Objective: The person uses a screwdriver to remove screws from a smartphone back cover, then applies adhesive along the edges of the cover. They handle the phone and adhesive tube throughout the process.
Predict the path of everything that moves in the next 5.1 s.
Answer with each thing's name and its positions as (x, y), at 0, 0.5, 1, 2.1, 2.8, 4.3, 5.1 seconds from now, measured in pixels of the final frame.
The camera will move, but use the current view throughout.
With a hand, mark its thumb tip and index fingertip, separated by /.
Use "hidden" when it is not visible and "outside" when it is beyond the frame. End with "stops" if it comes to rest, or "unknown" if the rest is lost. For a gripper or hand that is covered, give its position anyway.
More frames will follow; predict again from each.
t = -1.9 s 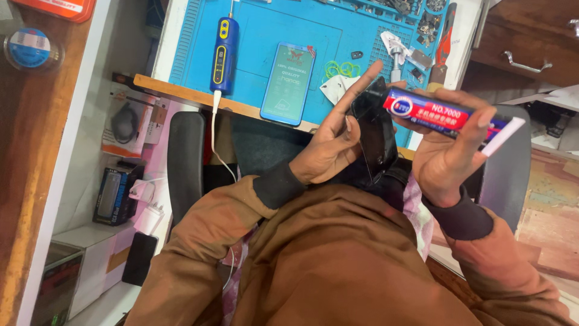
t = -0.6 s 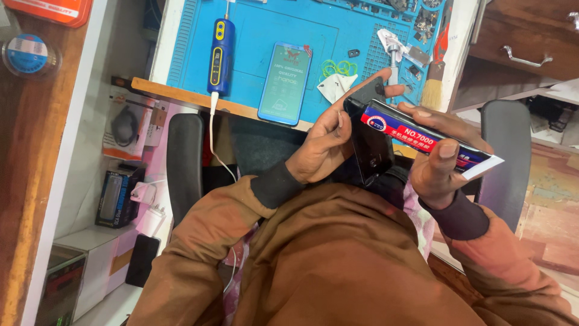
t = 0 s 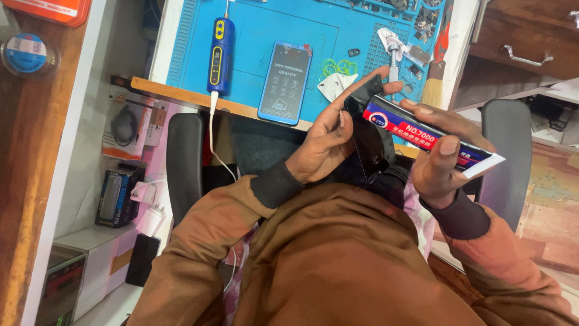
red and blue adhesive tube: (425, 134) (426, 134) (430, 128) (432, 124) (436, 119) (439, 113) (438, 112)
right hand: (450, 145)/(428, 117) (451, 145)/(430, 117) (455, 138)/(435, 113) (458, 129)/(439, 110) (460, 124)/(446, 107) (465, 113)/(465, 98) (463, 116)/(459, 100)

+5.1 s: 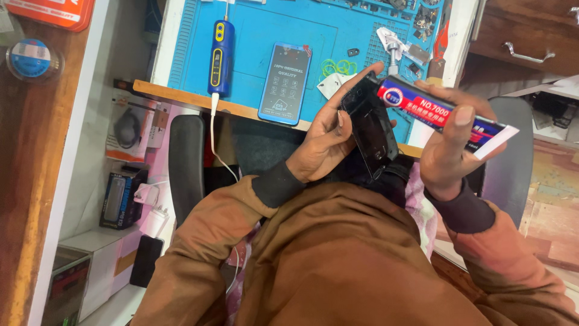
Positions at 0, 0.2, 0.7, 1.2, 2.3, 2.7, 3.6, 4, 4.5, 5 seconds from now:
black phone back cover: (370, 126) (369, 127) (370, 127) (369, 127) (370, 128) (370, 127) (380, 111) (397, 124) (375, 142) (355, 109)
red and blue adhesive tube: (439, 110) (434, 116) (440, 110) (441, 111) (443, 112) (445, 111) (453, 72) (478, 64) (446, 77) (430, 135)
left hand: (343, 121)/(370, 71) (343, 121)/(369, 71) (343, 122)/(368, 74) (342, 121)/(369, 73) (341, 123)/(372, 74) (341, 122)/(373, 74) (364, 134)/(345, 71) (385, 168)/(359, 79) (358, 106)/(404, 117) (340, 80)/(377, 87)
right hand: (464, 114)/(460, 98) (459, 115)/(451, 102) (464, 114)/(460, 98) (467, 113)/(464, 97) (468, 112)/(458, 97) (469, 112)/(459, 97) (499, 84)/(448, 70) (519, 79)/(471, 70) (502, 77)/(448, 61) (458, 140)/(439, 112)

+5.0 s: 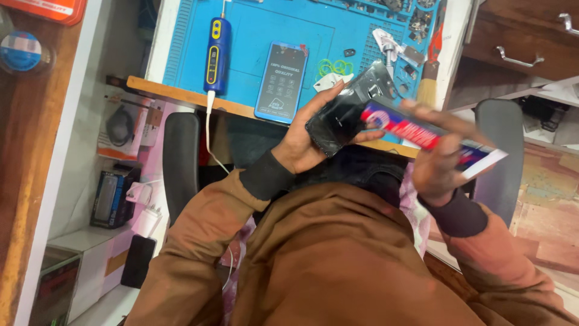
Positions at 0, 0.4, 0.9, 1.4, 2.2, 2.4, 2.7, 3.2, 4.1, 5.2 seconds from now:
red and blue adhesive tube: (425, 134) (370, 156) (366, 152) (371, 149) (371, 149) (375, 146) (378, 143) (371, 150) (380, 142) (380, 140)
left hand: (335, 80)/(372, 87) (333, 84)/(365, 87) (333, 86)/(361, 87) (334, 88)/(360, 86) (335, 87)/(363, 85) (335, 86)/(363, 82) (334, 87)/(363, 81) (335, 87)/(368, 80) (334, 89)/(362, 82) (333, 89)/(360, 82)
right hand: (453, 139)/(434, 111) (379, 160)/(370, 137) (375, 156)/(367, 135) (384, 151)/(372, 131) (384, 151)/(372, 131) (387, 148)/(374, 129) (389, 147)/(375, 128) (383, 154)/(368, 136) (391, 142)/(378, 123) (394, 143)/(379, 124)

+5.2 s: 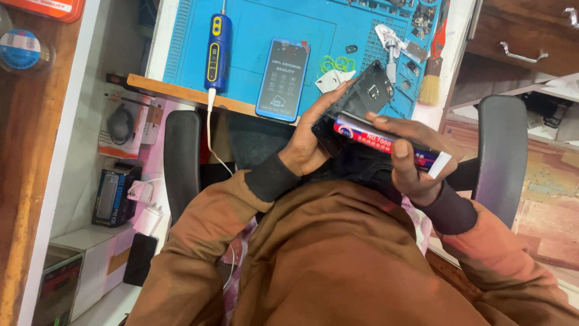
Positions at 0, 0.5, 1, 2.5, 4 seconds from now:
red and blue adhesive tube: (385, 139) (392, 130) (389, 135) (399, 124) (408, 117)
right hand: (399, 143)/(384, 123) (408, 128)/(392, 113) (405, 135)/(388, 116) (417, 120)/(400, 106) (422, 112)/(406, 99)

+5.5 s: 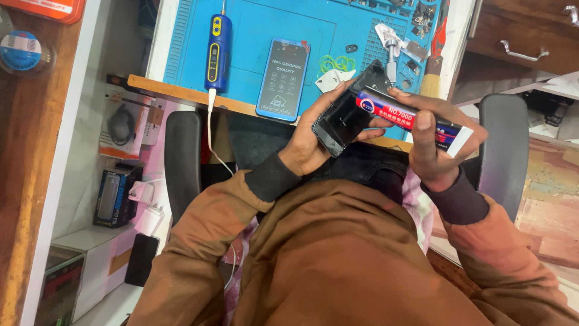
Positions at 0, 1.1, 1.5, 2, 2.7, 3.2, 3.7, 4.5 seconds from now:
red and blue adhesive tube: (407, 118) (420, 103) (418, 104) (424, 100) (419, 104) (429, 98) (433, 95) (443, 90)
right hand: (425, 114)/(406, 106) (437, 96)/(429, 90) (436, 98)/(428, 95) (441, 93)/(427, 88) (436, 102)/(419, 91) (442, 85)/(432, 82) (447, 86)/(436, 82) (460, 81)/(441, 78)

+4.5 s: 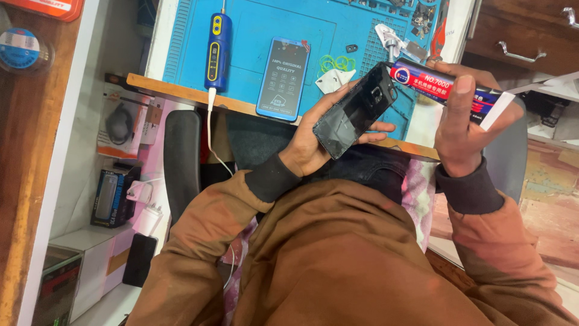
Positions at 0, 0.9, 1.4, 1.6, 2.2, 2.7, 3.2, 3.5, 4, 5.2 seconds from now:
black phone back cover: (356, 110) (357, 111) (358, 110) (358, 110) (358, 111) (358, 111) (360, 111) (363, 114) (365, 118) (337, 132)
red and blue adhesive tube: (445, 89) (433, 100) (455, 87) (452, 88) (452, 91) (446, 96) (462, 91) (529, 51) (437, 44) (369, 78)
right hand: (463, 80)/(444, 77) (451, 96)/(453, 84) (474, 79)/(456, 78) (470, 79)/(450, 75) (470, 82)/(449, 78) (462, 86)/(448, 79) (496, 84)/(478, 72) outside/(537, 39) (464, 60)/(440, 47) (370, 98)/(373, 89)

